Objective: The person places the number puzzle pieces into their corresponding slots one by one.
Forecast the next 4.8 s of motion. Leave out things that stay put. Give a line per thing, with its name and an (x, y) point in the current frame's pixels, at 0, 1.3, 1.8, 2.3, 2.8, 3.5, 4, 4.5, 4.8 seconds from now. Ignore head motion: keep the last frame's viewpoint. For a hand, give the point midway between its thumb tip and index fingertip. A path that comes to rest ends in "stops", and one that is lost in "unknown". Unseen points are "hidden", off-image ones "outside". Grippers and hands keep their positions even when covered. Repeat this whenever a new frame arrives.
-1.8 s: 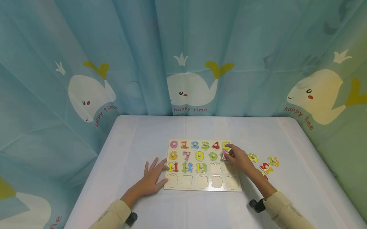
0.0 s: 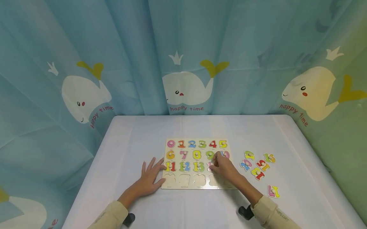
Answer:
right hand: (211, 165) (210, 164) (220, 158) (242, 151) (259, 158) (261, 164) stops

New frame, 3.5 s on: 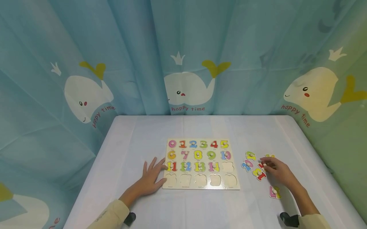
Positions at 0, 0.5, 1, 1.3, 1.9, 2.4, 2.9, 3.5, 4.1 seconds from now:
yellow and red number 15 puzzle piece: (263, 165) (263, 165) (263, 165) (264, 165) (259, 165) (253, 164) (245, 164) (235, 165) (229, 166)
right hand: (262, 164) (263, 163) (263, 163) (264, 163) (259, 161) (252, 160) (243, 161) (234, 162) (227, 163)

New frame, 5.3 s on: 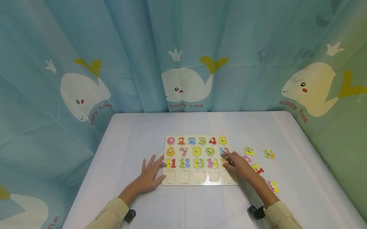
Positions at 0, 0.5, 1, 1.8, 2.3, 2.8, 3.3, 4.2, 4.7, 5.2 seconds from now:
green and orange number 16 puzzle piece: (269, 154) (269, 154) (269, 154) (268, 152) (265, 153) (255, 152) (243, 155) (219, 162) (210, 165) (198, 168)
right hand: (223, 162) (238, 154) (260, 151) (269, 151) (268, 151) (258, 148) (245, 151) (220, 158) (209, 163) (197, 165)

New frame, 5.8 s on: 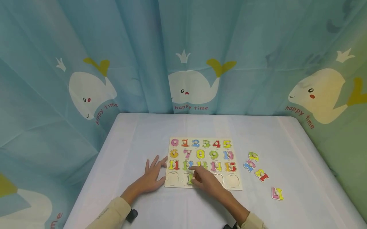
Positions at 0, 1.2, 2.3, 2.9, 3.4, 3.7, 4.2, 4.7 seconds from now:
green and orange number 16 puzzle piece: (193, 178) (179, 179) (172, 179) stops
right hand: (190, 175) (176, 177) (170, 177) (169, 177) (169, 177) (176, 175) (197, 164) (222, 157)

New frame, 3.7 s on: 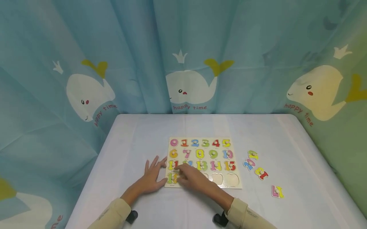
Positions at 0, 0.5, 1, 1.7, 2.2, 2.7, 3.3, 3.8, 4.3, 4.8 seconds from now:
yellow and pink number 17 puzzle piece: (277, 191) (277, 191) (277, 191) (277, 191) (277, 191) (277, 191) (265, 185) (243, 179) (226, 178) (215, 178)
right hand: (176, 175) (196, 164) (222, 156) (255, 161) (268, 184) (272, 190) (263, 181) (240, 175) (223, 174) (212, 172)

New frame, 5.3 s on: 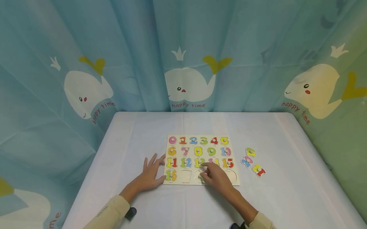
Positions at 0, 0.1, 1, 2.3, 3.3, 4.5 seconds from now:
yellow and pink number 17 puzzle piece: (204, 176) (201, 176) (192, 176) (185, 175) stops
right hand: (201, 171) (199, 171) (190, 170) (183, 171) (232, 159) (259, 167)

